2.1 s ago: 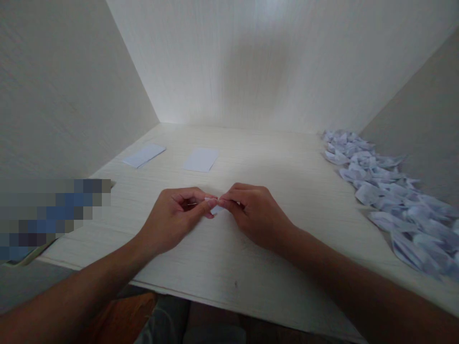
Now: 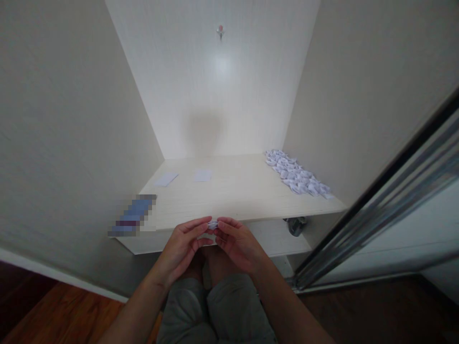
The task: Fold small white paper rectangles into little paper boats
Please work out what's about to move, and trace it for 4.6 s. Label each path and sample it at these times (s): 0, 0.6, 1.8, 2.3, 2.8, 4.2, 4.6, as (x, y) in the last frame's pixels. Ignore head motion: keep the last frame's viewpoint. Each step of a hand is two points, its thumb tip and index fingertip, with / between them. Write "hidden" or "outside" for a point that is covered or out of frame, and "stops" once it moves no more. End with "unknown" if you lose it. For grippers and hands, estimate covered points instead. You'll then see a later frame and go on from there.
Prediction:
small folded white paper boat: (213, 226) (210, 232) (216, 239) (215, 240) (215, 240) (215, 232) (214, 220)
left hand: (210, 223)/(212, 218) (208, 232)/(209, 224) (218, 238)/(217, 234) (218, 240)/(216, 237) (216, 239)/(214, 236) (219, 230)/(215, 226) (215, 219)/(214, 217)
right hand: (219, 222)/(218, 220) (214, 229)/(211, 224) (216, 242)/(216, 240) (217, 241)/(215, 239) (219, 240)/(216, 235) (217, 227)/(215, 226) (219, 220)/(215, 218)

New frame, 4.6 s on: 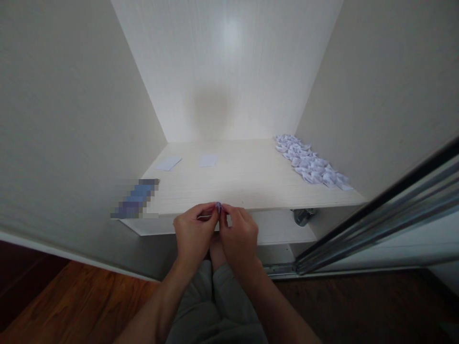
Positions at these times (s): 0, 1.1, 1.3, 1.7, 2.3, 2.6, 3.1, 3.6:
small folded white paper boat: (219, 208) (219, 205) (219, 208) (217, 215) (216, 211) (215, 213) (214, 213) (229, 211)
left hand: (219, 208)/(218, 205) (220, 204)/(216, 200) (221, 210)/(216, 201) (214, 221)/(218, 218) (211, 216)/(216, 213) (211, 219)/(215, 217) (213, 214)/(211, 217) (222, 210)/(222, 215)
right hand: (223, 209)/(219, 207) (221, 214)/(218, 202) (222, 215)/(219, 207) (223, 219)/(220, 220) (222, 215)/(218, 214) (218, 217)/(217, 219) (220, 213)/(220, 215) (235, 211)/(235, 215)

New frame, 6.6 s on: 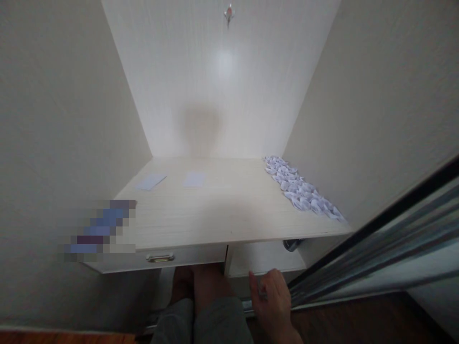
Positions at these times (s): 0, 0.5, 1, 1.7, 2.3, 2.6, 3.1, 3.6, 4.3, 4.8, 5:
white paper rectangle: (194, 179) (194, 179) (194, 179) (194, 179) (197, 186) (196, 186) (199, 165) (237, 188) (232, 180) (238, 178) (236, 182)
right hand: (252, 274)/(259, 295) (224, 220)/(228, 228) (224, 220)/(228, 225) (225, 222)/(229, 227) (224, 222)/(227, 228) (224, 223)/(227, 228) (223, 222)/(226, 230) (239, 189)/(240, 194) (235, 177)/(236, 181) (239, 172)/(240, 175) (237, 175)/(238, 179)

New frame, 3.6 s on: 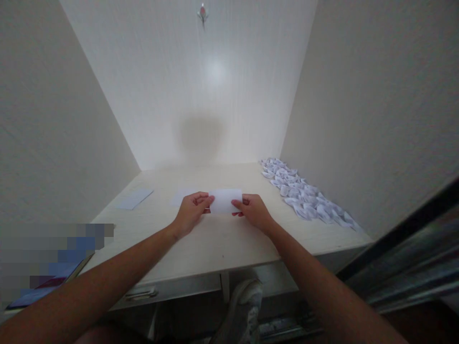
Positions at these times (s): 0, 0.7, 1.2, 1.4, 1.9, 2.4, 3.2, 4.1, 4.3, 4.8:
white paper rectangle: (226, 201) (221, 190) (229, 187) (226, 191) (222, 192) (216, 189) stops
left hand: (217, 197)/(213, 199) (212, 192)/(209, 200) (216, 202)/(210, 201) (217, 204)/(217, 190) (218, 203)/(220, 202) (213, 191)/(210, 190) stops
right hand: (230, 200)/(232, 206) (226, 186)/(228, 191) (230, 180)/(232, 184) (227, 184)/(229, 188) (222, 192)/(225, 194) (220, 191)/(222, 188) stops

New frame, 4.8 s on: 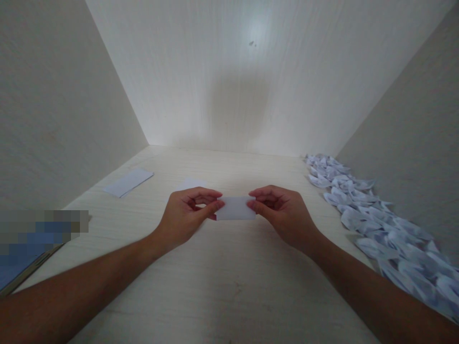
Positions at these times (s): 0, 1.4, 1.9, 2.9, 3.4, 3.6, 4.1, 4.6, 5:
white paper rectangle: (236, 208) (240, 232) (242, 219) (231, 220) (235, 228) (235, 232) (235, 235) (237, 233) (236, 231)
left hand: (227, 201)/(222, 197) (234, 220)/(233, 216) (235, 220)/(234, 201) (227, 207)/(223, 197) (229, 211)/(225, 199) (231, 214)/(227, 202) (231, 213)/(230, 199) (235, 219)/(234, 206) (236, 221)/(234, 208)
right hand: (245, 202)/(248, 196) (237, 222)/(238, 223) (241, 207)/(244, 213) (238, 215)/(244, 223) (237, 212)/(240, 223) (238, 213)/(240, 224) (238, 214)/(243, 226) (240, 213)/(244, 224) (241, 210)/(246, 222)

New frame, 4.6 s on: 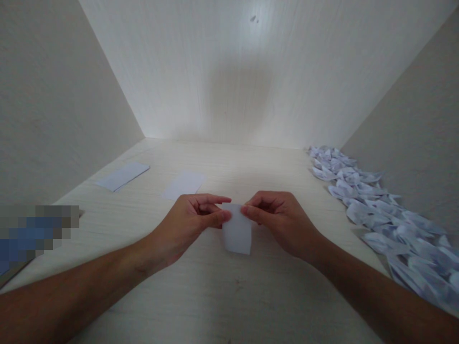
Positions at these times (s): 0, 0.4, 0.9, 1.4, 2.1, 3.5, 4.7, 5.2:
white paper rectangle: (237, 228) (236, 225) (238, 223) (240, 215) (242, 209) (248, 202) (241, 224) (238, 224)
left hand: (235, 213)/(233, 200) (236, 215)/(234, 201) (236, 219)/(229, 206) (238, 224)/(236, 207) (236, 221)/(234, 203) (237, 215)/(231, 197) (238, 209)/(232, 192) (233, 208)/(228, 184)
right hand: (240, 207)/(244, 218) (241, 204)/(247, 216) (243, 201)/(249, 211) (247, 195)/(253, 206) (250, 191)/(254, 201) (255, 186)/(258, 194) (244, 204)/(250, 212) (242, 206)/(248, 214)

